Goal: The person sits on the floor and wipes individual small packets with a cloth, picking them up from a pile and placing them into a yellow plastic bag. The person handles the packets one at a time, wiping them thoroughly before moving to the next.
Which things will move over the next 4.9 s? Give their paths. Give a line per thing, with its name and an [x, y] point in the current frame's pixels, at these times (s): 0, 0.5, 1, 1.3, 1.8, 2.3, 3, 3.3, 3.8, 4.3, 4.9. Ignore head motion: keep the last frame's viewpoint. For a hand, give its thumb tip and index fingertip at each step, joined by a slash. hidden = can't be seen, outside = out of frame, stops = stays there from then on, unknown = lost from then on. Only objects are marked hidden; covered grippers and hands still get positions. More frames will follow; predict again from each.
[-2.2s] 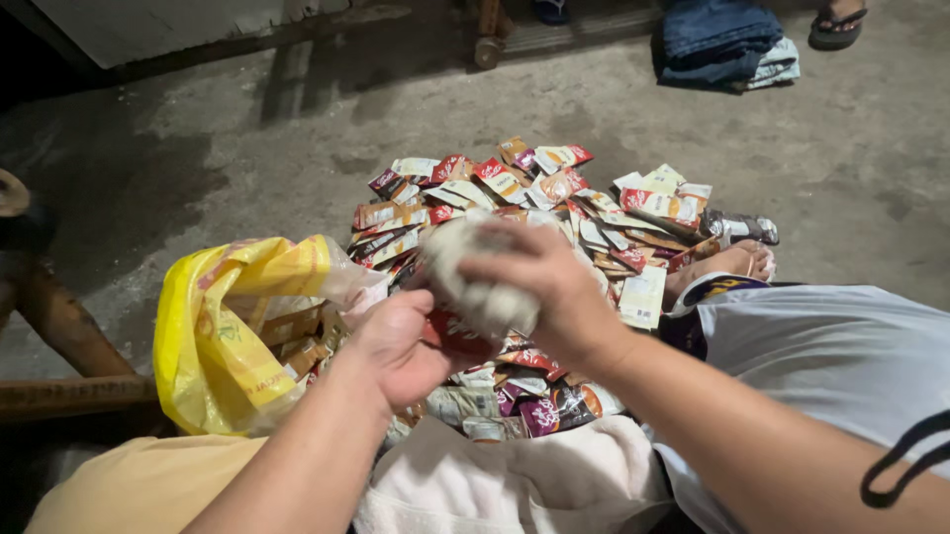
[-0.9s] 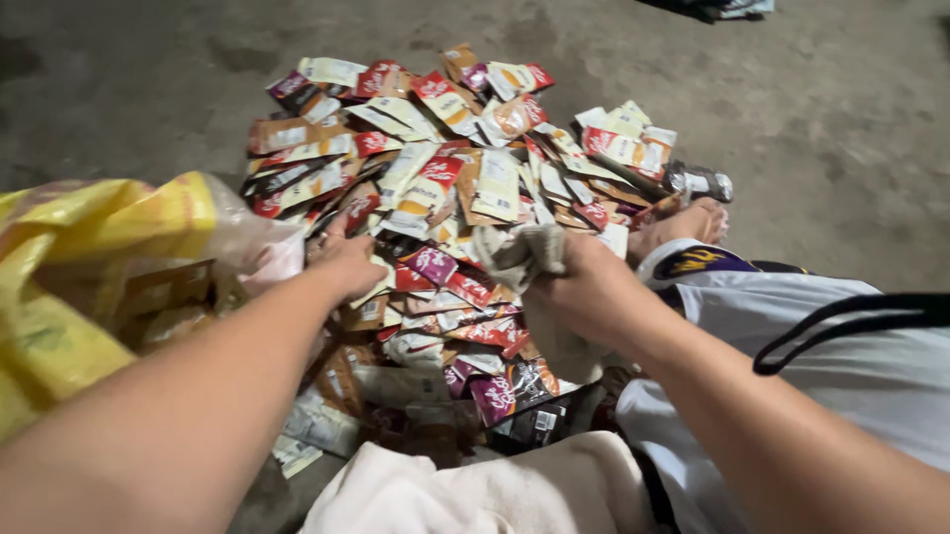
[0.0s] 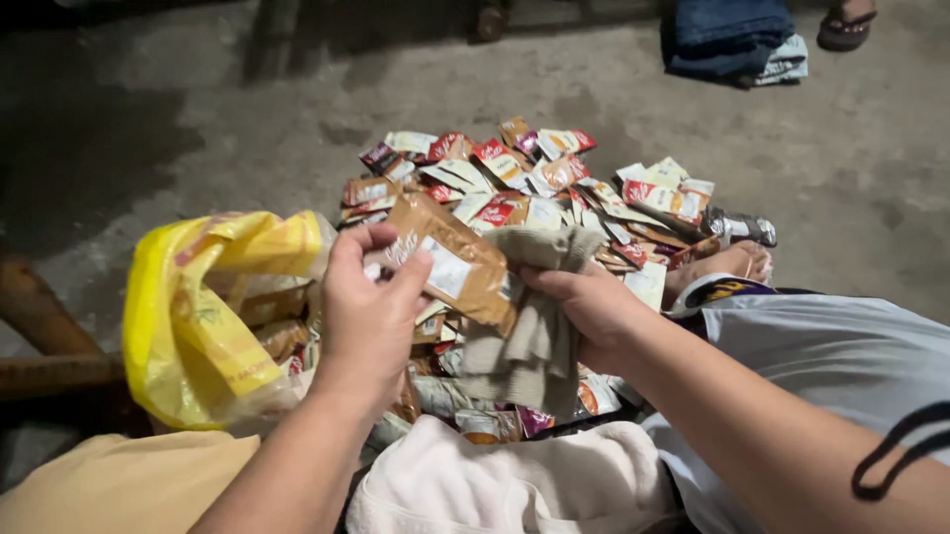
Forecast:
grey-beige wiping cloth: [531, 311] [557, 272] [512, 283] [555, 262] [604, 227] [574, 289] [633, 211] [531, 262] [508, 317] [494, 330] [501, 355]
red and tan coffee sachet: [445, 263] [591, 420] [581, 359] [584, 343] [611, 339] [600, 278] [566, 339] [562, 342] [502, 217] [540, 269] [469, 247]
left hand: [420, 247]/[399, 231] [451, 301]/[528, 293] [430, 280]/[503, 240] [460, 269]/[531, 231] [458, 276]/[532, 234] [520, 302]/[549, 234] [501, 312]/[512, 274] [496, 310]/[509, 253] [424, 195]/[448, 171] [432, 187]/[482, 170] [395, 173]/[451, 197]
right hand: [527, 273]/[508, 262] [564, 251]/[550, 247] [515, 318]/[520, 286] [545, 272]/[551, 237] [587, 237]/[587, 205] [589, 218]/[554, 227] [610, 204]/[608, 168] [544, 292]/[534, 263] [513, 344]/[512, 319] [506, 356]/[490, 316] [523, 361]/[496, 345]

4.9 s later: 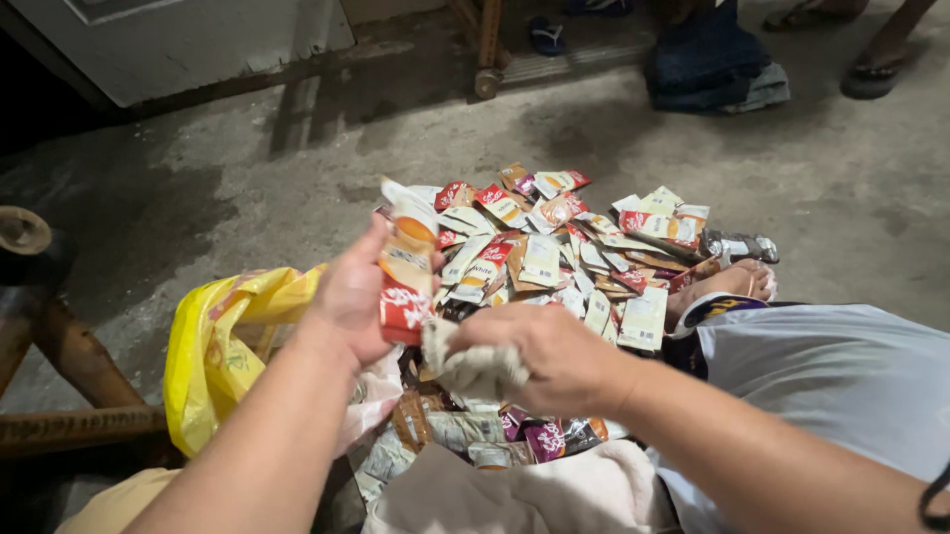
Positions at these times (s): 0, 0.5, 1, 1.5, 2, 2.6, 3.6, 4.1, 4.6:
grey-beige wiping cloth: [472, 360] [453, 350] [463, 327] [490, 285] [525, 308] [483, 338] [543, 317] [531, 309] [521, 301]
red and tan coffee sachet: [407, 263] [407, 261] [434, 272] [469, 321] [418, 294] [376, 277] [301, 353] hidden hidden
left hand: [377, 210]/[427, 227] [374, 224]/[428, 229] [409, 234]/[465, 246] [446, 253]/[495, 272] [393, 261]/[422, 258] [336, 246]/[379, 236] [256, 316]/[282, 305] [459, 305]/[468, 310] [463, 289]/[465, 293]
right hand: [492, 364]/[467, 351] [478, 363]/[447, 347] [478, 354]/[447, 337] [502, 317]/[471, 276] [541, 255]/[521, 251] [498, 359]/[468, 339] [541, 321]/[512, 303] [544, 322]/[531, 306] [529, 315]/[522, 296]

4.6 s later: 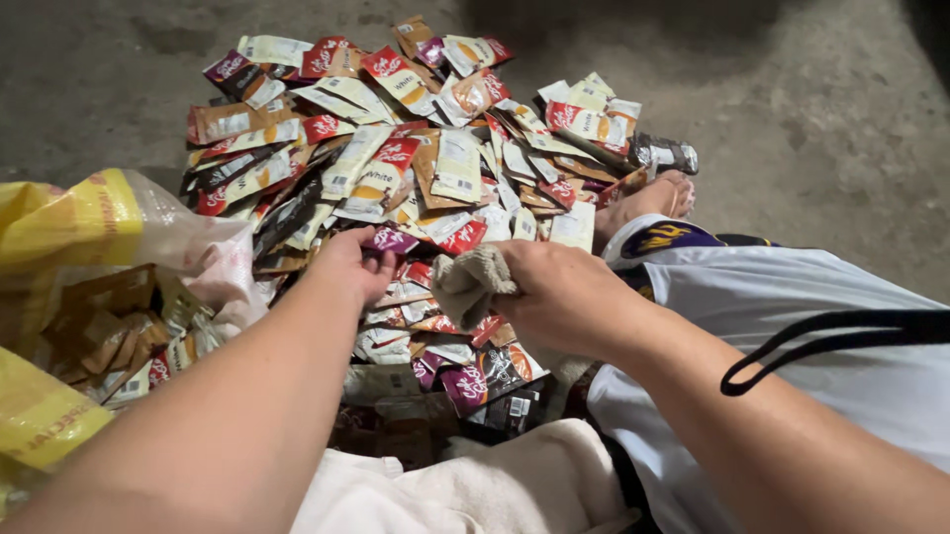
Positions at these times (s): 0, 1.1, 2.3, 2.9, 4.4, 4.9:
grey-beige wiping cloth: [472, 285] [519, 325] [497, 407] [442, 473] [573, 246] [566, 240]
purple and black coffee sachet: [392, 240] [392, 406] [423, 279] [351, 236] [419, 318] [389, 286]
left hand: [368, 230]/[372, 235] [354, 293]/[443, 324] [394, 197]/[480, 238] [301, 170]/[394, 210] [387, 241]/[422, 244] [345, 230]/[389, 227]
right hand: [485, 308]/[472, 276] [514, 377]/[489, 308] [489, 439]/[472, 397] [444, 517]/[409, 494] [566, 281]/[547, 208] [564, 270]/[533, 215]

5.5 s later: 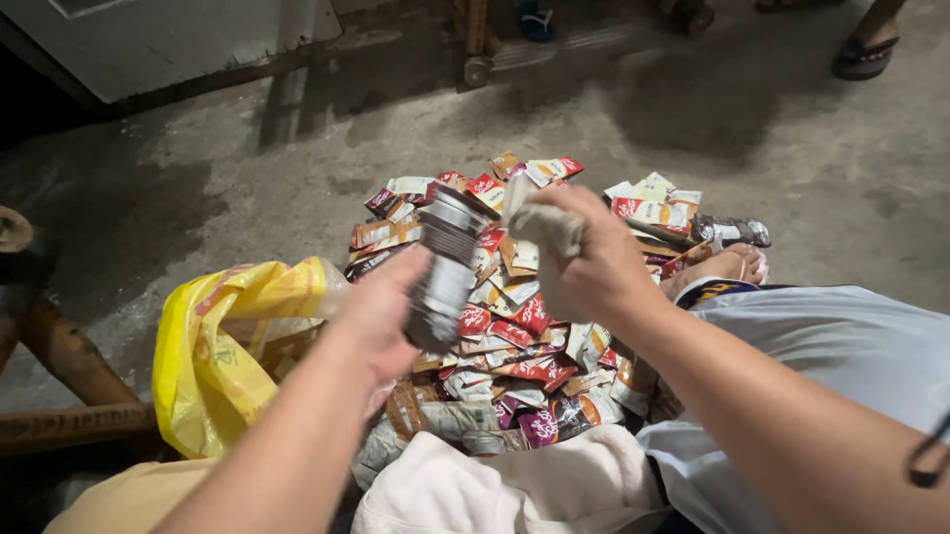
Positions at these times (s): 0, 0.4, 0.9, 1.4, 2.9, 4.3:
grey-beige wiping cloth: [542, 237] [466, 356] [471, 394] [574, 282] [529, 311] [505, 270]
purple and black coffee sachet: [444, 268] [414, 222] [437, 291] hidden hidden hidden
red and tan coffee sachet: [527, 310] [527, 310] [527, 310] [527, 310] [443, 314] [449, 266]
left hand: [422, 243]/[448, 243] [387, 202]/[414, 197] [409, 276]/[434, 269] [260, 321]/[287, 309] [392, 271]/[411, 266] [461, 273]/[476, 249]
right hand: [539, 238]/[521, 212] [494, 382]/[458, 362] [502, 400]/[452, 385] [562, 269]/[542, 249] [516, 296]/[503, 292] [508, 296]/[477, 265]

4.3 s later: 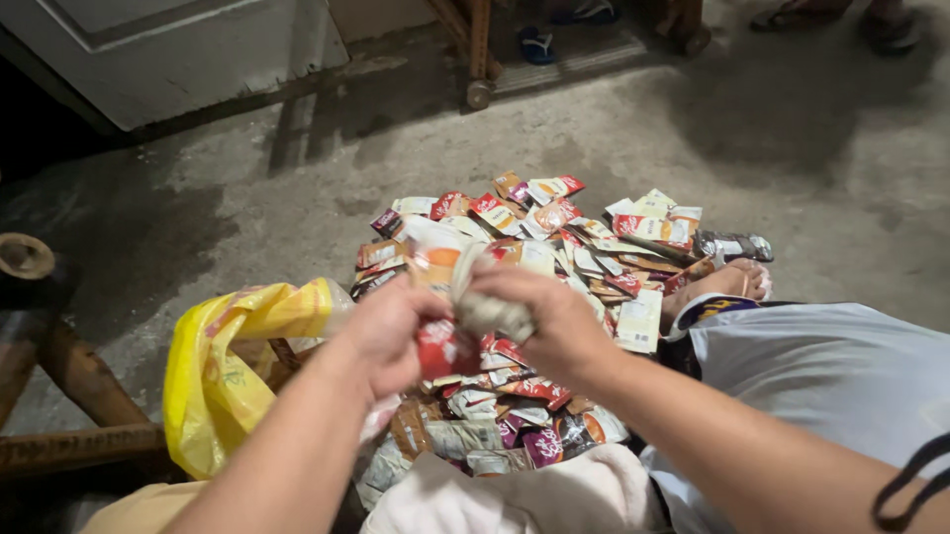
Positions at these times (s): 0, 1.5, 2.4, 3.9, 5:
grey-beige wiping cloth: [490, 301] [507, 299] [535, 273] [460, 343] [512, 340]
red and tan coffee sachet: [439, 297] [424, 306] [463, 327] [396, 294] [446, 330]
left hand: [451, 302]/[466, 279] [405, 259]/[452, 270] [438, 304]/[448, 293] [381, 271]/[401, 259] [423, 304]/[432, 303]
right hand: [493, 325]/[463, 297] [509, 311]/[478, 276] [523, 270]/[508, 250] [504, 382]/[447, 352] [503, 312]/[483, 301]

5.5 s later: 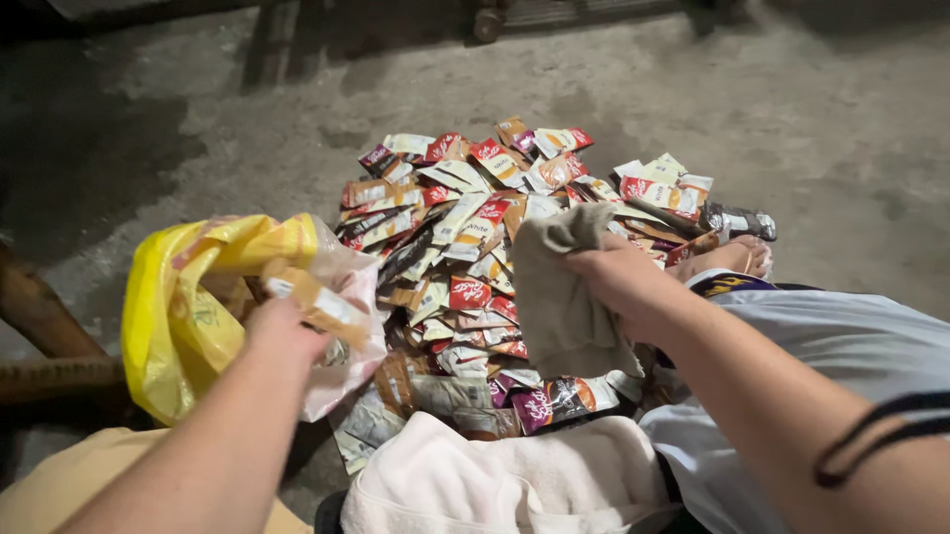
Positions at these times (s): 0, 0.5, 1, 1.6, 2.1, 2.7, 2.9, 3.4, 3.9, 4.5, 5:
grey-beige wiping cloth: [567, 289] [555, 290] [543, 295] [535, 286] [527, 222] [493, 267] [517, 255] [541, 253] [491, 302] [489, 285] [476, 302]
red and tan coffee sachet: [316, 303] [298, 317] [279, 332] stops
red and tan coffee sachet: [466, 294] [466, 294] [466, 294] [458, 278] [489, 262] [438, 209] [418, 210] [416, 205] [424, 270] [435, 325] [440, 274]
left hand: [295, 294]/[296, 280] [313, 284]/[311, 272] [455, 321]/[457, 314] [449, 297]/[442, 288] [449, 248]/[444, 230] [410, 216]/[403, 189] [372, 188]/[359, 165] [342, 188]/[328, 169] [421, 212]/[451, 230] [439, 264]/[495, 226] [427, 247]/[479, 225]
right hand: [558, 261]/[546, 251] [549, 261]/[538, 253] [530, 280]/[524, 281] [520, 287]/[510, 281] [531, 265]/[515, 200] [516, 320]/[466, 282] [522, 288]/[500, 259] [548, 251]/[521, 251] [503, 342]/[456, 264] [501, 303]/[475, 253] [483, 331]/[459, 283]

